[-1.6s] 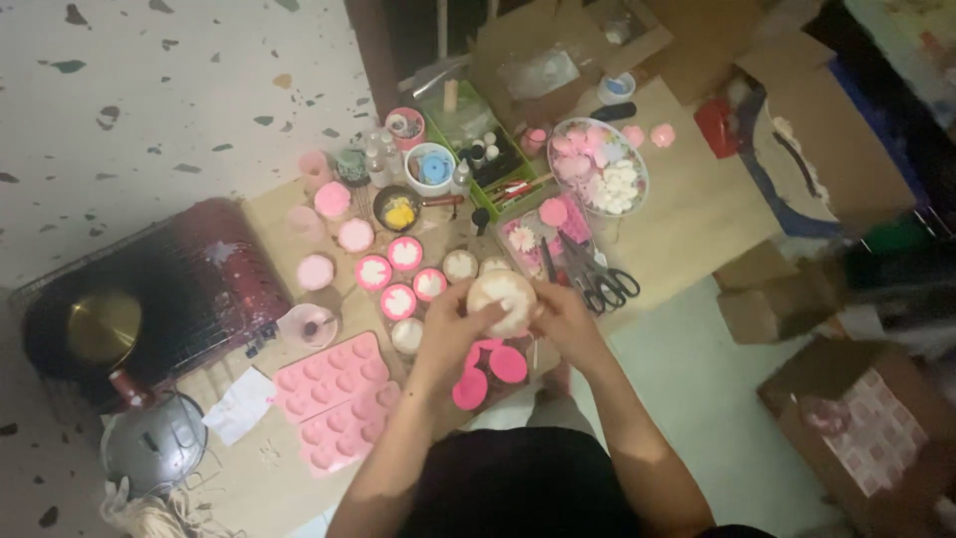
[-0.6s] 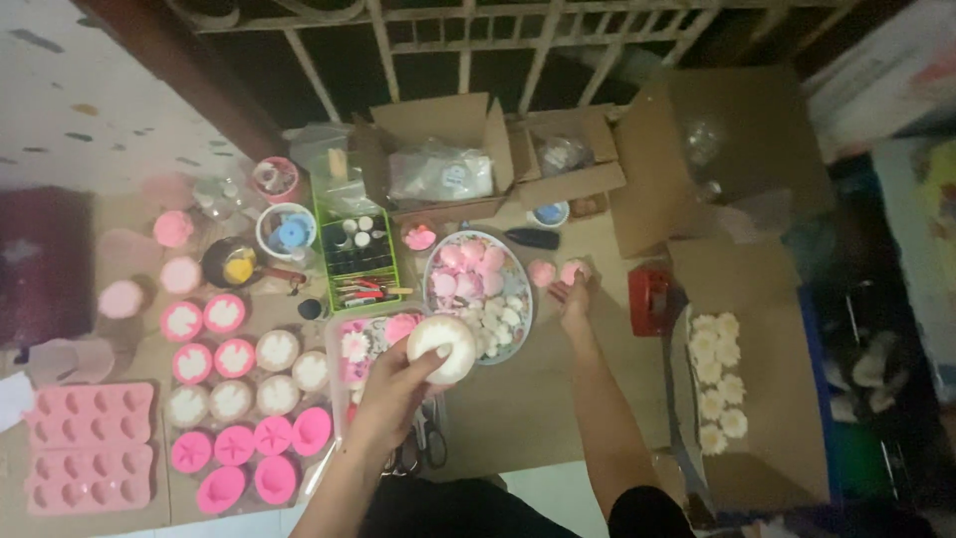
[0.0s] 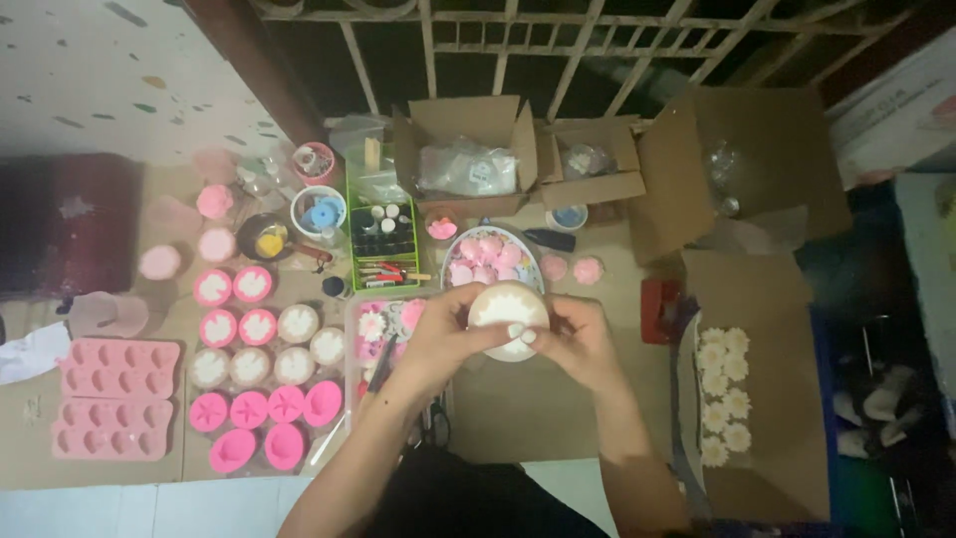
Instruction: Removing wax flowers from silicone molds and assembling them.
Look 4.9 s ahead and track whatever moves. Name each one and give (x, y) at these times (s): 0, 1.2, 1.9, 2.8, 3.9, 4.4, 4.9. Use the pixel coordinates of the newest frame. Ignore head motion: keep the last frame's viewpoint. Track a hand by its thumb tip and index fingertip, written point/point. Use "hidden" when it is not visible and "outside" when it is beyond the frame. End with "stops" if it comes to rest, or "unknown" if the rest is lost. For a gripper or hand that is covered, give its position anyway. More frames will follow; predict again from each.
beige round silicone mold: (508, 321) (522, 367) (527, 338) (539, 341) (536, 374) (534, 380) (529, 373)
white wax daisy with yellow center: (509, 317) (499, 488) (514, 438) (527, 462) (538, 429) (529, 445) (521, 435)
left hand: (511, 331)/(512, 304) (516, 373)/(534, 348) (524, 337)/(529, 317) (536, 338)/(537, 323) (521, 336)/(528, 345) (513, 340)/(522, 354) (502, 334)/(519, 345)
right hand: (537, 333)/(528, 321) (570, 372)/(545, 359) (544, 366)/(539, 359) (521, 392)/(599, 353) (510, 394)/(587, 347) (511, 416)/(587, 341) (507, 407)/(560, 344)

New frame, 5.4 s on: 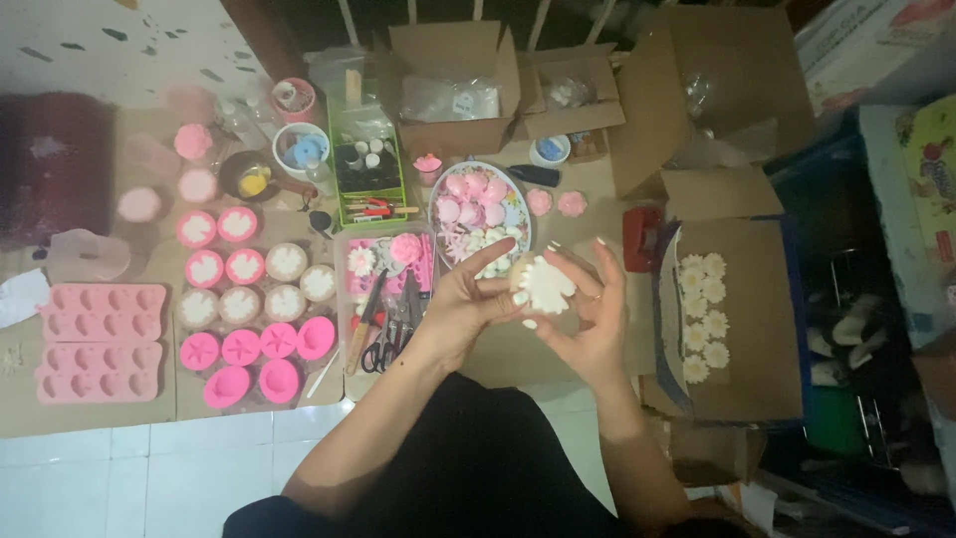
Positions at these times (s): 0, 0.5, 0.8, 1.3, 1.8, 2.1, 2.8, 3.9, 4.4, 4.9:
beige round silicone mold: (535, 284) (526, 300) (504, 306) (432, 291) (258, 315) (217, 320) (322, 333) (430, 288) (327, 316) (201, 433)
white wax daisy with yellow center: (547, 285) (559, 287) (559, 277) (560, 254) (543, 240) (543, 240) (549, 230) (569, 206) (555, 253) (462, 260)
left hand: (521, 300)/(513, 243) (519, 323)/(521, 259) (485, 314)/(480, 278) (413, 307)/(412, 286) (239, 338)/(237, 312) (188, 346)/(194, 314) (296, 353)/(302, 336) (402, 315)/(407, 289) (307, 342)/(310, 317) (187, 454)/(197, 440)
right hand: (528, 322)/(595, 242) (524, 321)/(590, 248) (543, 303)/(562, 261) (582, 246)/(567, 248) (592, 257)/(596, 252) (568, 244)/(576, 245) (548, 246)/(559, 235) (563, 224)/(595, 199) (560, 260)/(576, 248) (330, 283)/(325, 269)

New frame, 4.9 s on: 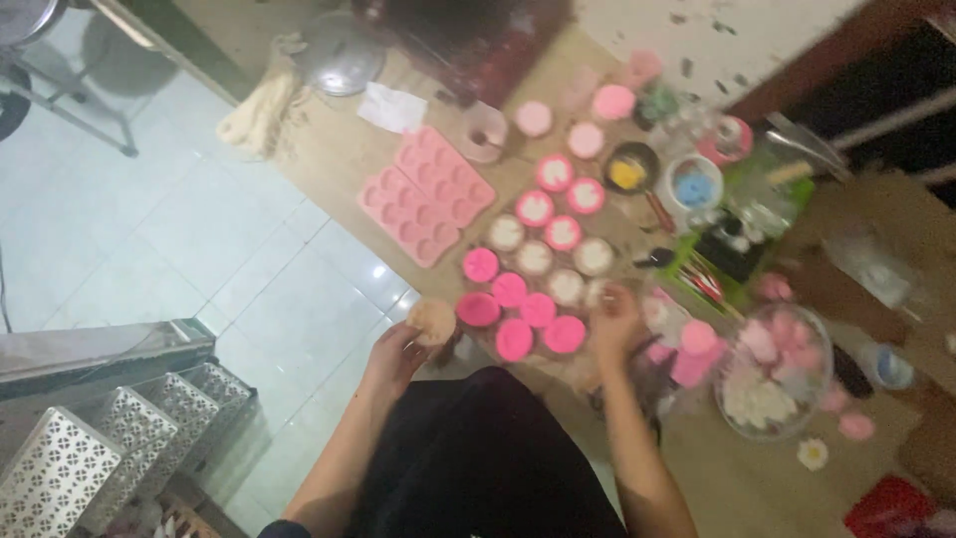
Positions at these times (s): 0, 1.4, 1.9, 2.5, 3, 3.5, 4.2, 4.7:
beige round silicone mold: (430, 321) (381, 194) (508, 185) (537, 224) (541, 252) (542, 231) (540, 212) (541, 214)
left hand: (413, 328)/(421, 321) (365, 206)/(365, 195) (490, 205)/(495, 173) (519, 250)/(528, 219) (526, 279)/(537, 246) (525, 253)/(536, 225) (517, 232)/(532, 211) (522, 235)/(537, 213)
right hand: (600, 301)/(608, 289) (431, 177)/(423, 168) (525, 204)/(528, 182) (549, 252)/(558, 230) (548, 273)/(558, 267) (545, 261)/(551, 250) (532, 243)/(541, 237) (535, 235)/(546, 230)

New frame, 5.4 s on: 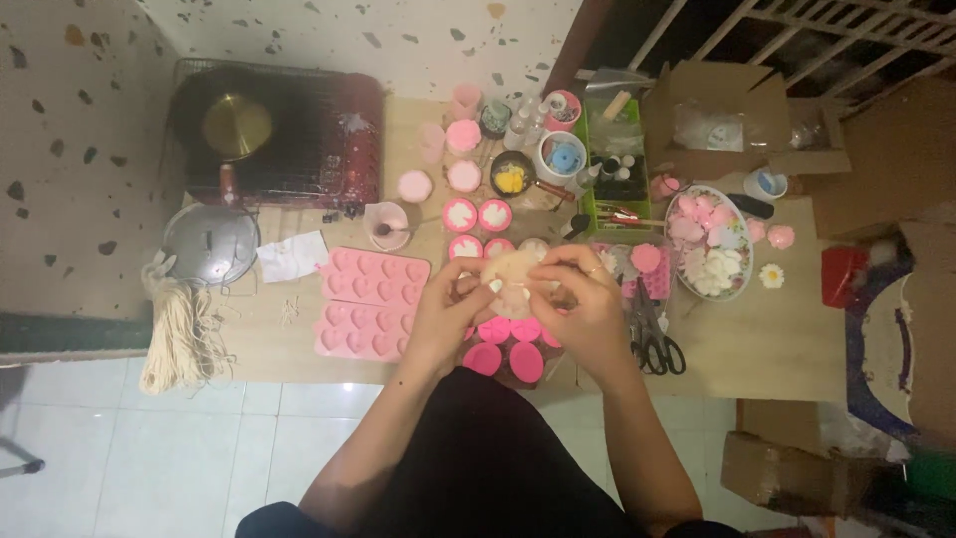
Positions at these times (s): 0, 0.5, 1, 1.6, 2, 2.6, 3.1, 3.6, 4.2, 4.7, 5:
beige round silicone mold: (511, 275) (511, 287) (513, 272) (534, 225) (532, 238) (533, 226) (531, 218) stops
pink round silicone mold: (494, 215) (494, 215) (494, 215) (494, 215) (494, 215) (494, 215) (494, 215) (498, 204) (517, 271) (523, 301) (530, 306)
white wax daisy with yellow center: (494, 215) (494, 215) (494, 215) (494, 215) (494, 215) (494, 215) (494, 215) (498, 204) (518, 268) (524, 302) (532, 307)
left hand: (493, 287)/(494, 267) (493, 295)/(490, 282) (504, 274)/(499, 265) (377, 390)/(382, 388) (341, 424)/(346, 425) (332, 439)/(339, 441) (331, 444)/(337, 446) (380, 360)/(386, 360) (518, 278)/(519, 257) (515, 292)/(530, 287) (528, 292)/(540, 291)
right hand: (533, 294)/(533, 274) (528, 293)/(531, 275) (532, 278)/(530, 283) (546, 225)/(550, 231) (547, 229)/(548, 231) (542, 232)/(550, 240) (534, 222)/(537, 232) (482, 225)/(509, 203) (519, 299)/(519, 279) (538, 330)/(531, 321) (543, 338)/(534, 321)

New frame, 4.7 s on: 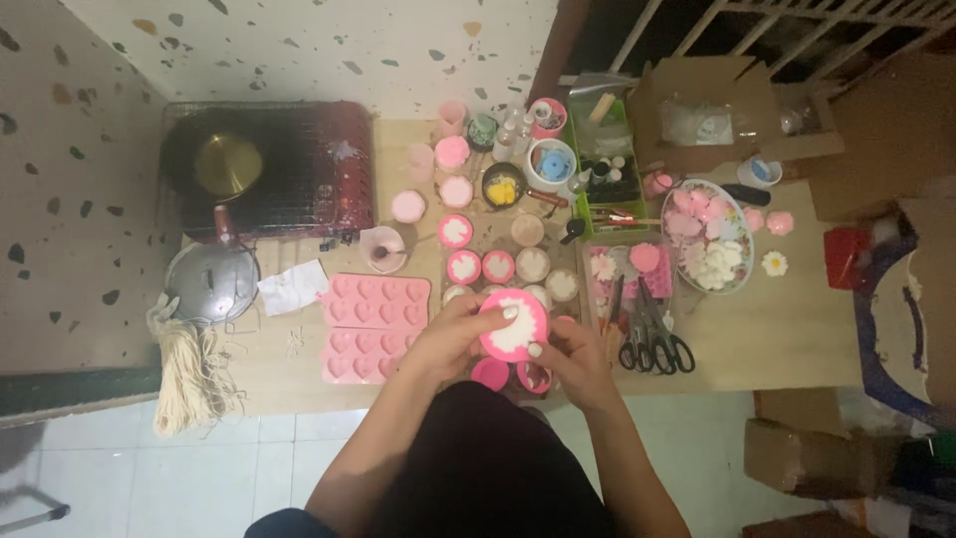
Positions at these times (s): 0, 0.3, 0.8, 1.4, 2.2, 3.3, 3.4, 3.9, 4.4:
pink round silicone mold: (512, 324) (519, 328) (516, 339) (512, 362) (507, 366) (528, 312) (531, 317) (527, 324) (523, 317)
white wax daisy with yellow center: (514, 326) (521, 330) (517, 341) (511, 365) (502, 373) (527, 314) (530, 317) (527, 326) (526, 317)
left hand: (506, 314)/(520, 307) (518, 313)/(531, 310) (518, 334)/(534, 326) (514, 367)/(534, 350) (507, 375)/(527, 358) (530, 317)/(532, 295) (531, 323)/(533, 302) (520, 328)/(543, 303) (519, 318)/(534, 298)
right hand: (533, 348)/(526, 339) (539, 356)/(529, 339) (547, 368)/(539, 368) (534, 382)/(533, 380) (519, 378)/(527, 376) (539, 334)/(538, 322) (538, 334)/(537, 330) (554, 349)/(538, 335) (546, 332)/(535, 322)

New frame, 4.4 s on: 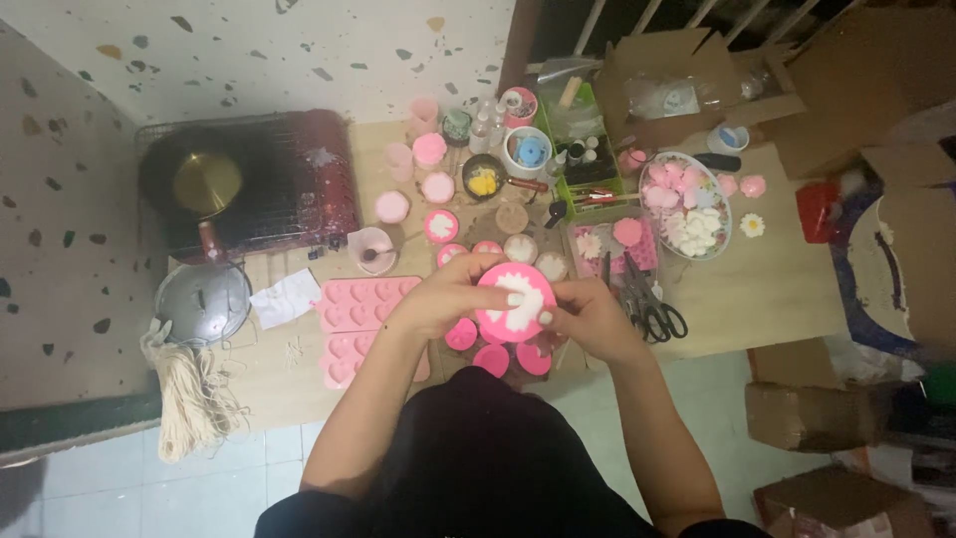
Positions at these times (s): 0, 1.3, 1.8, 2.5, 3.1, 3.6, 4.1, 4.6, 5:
pink round silicone mold: (515, 302) (519, 299) (522, 291) (525, 302) (550, 297) (544, 308) (541, 307) (541, 310) (547, 315)
white wax daisy with yellow center: (518, 302) (520, 301) (525, 292) (526, 305) (548, 300) (545, 309) (543, 309) (540, 309) (548, 305)
left hand: (511, 302)/(524, 282) (516, 292)/(522, 281) (518, 286)/(527, 277) (515, 288)/(527, 283) (531, 276)/(542, 278) (518, 281)/(529, 287) (514, 283)/(522, 286) (518, 280)/(532, 287) (524, 302)/(537, 303)
right hand: (539, 314)/(527, 306) (537, 322)/(528, 310) (530, 326)/(527, 303) (539, 330)/(532, 312) (528, 325)/(573, 277) (518, 332)/(565, 275) (521, 332)/(560, 276) (525, 337)/(554, 283) (539, 327)/(576, 276)

